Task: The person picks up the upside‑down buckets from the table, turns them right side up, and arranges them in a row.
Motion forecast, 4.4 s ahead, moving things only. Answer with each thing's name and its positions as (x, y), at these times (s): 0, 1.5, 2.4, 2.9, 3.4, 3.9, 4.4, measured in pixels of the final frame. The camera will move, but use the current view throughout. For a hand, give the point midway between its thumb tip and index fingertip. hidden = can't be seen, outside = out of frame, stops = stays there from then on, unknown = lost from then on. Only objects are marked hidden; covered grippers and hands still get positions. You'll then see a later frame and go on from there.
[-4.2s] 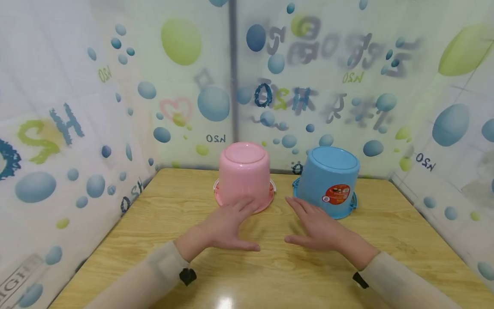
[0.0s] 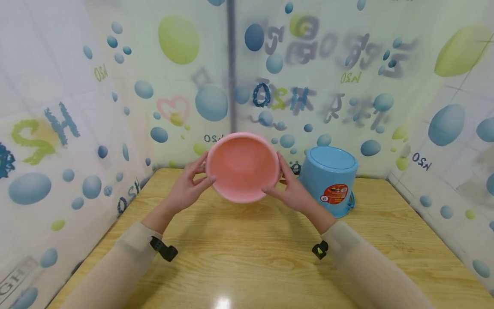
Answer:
left hand: (208, 164) (207, 165) (207, 160) (205, 157) (204, 154) stops
right hand: (267, 169) (267, 167) (264, 157) (262, 153) (260, 151) (260, 150) (266, 158)

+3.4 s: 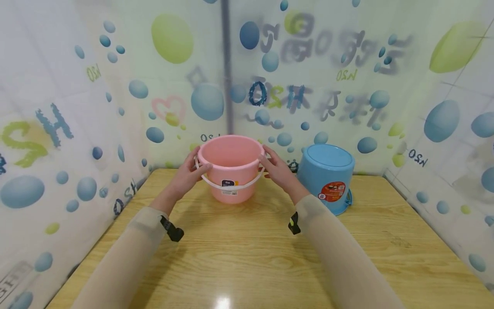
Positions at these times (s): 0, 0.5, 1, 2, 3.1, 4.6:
left hand: (200, 154) (199, 153) (198, 152) (261, 195) (289, 190) (292, 185)
right hand: (257, 150) (257, 149) (263, 157) (292, 194) (342, 202) (337, 194)

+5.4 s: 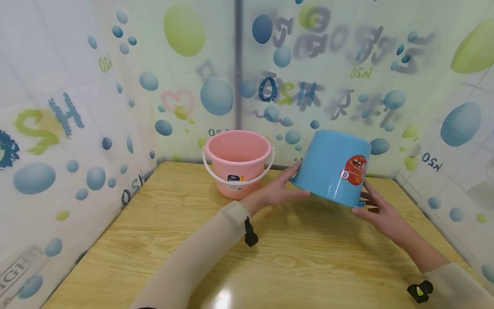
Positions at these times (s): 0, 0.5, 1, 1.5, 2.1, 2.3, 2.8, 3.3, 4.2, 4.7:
blue plastic bucket: (333, 168) (334, 165) (335, 171) (336, 177) (336, 174) (335, 175) (331, 185) (328, 187) (323, 177) (323, 175)
left hand: (300, 175) (301, 172) (302, 174) (301, 172) (296, 171) (297, 170) (296, 170) (296, 167) (294, 156) (293, 154)
right hand: (355, 193) (360, 181) (365, 178) (368, 179) (364, 185) (365, 183) (365, 180) (361, 175) (354, 165) (354, 164)

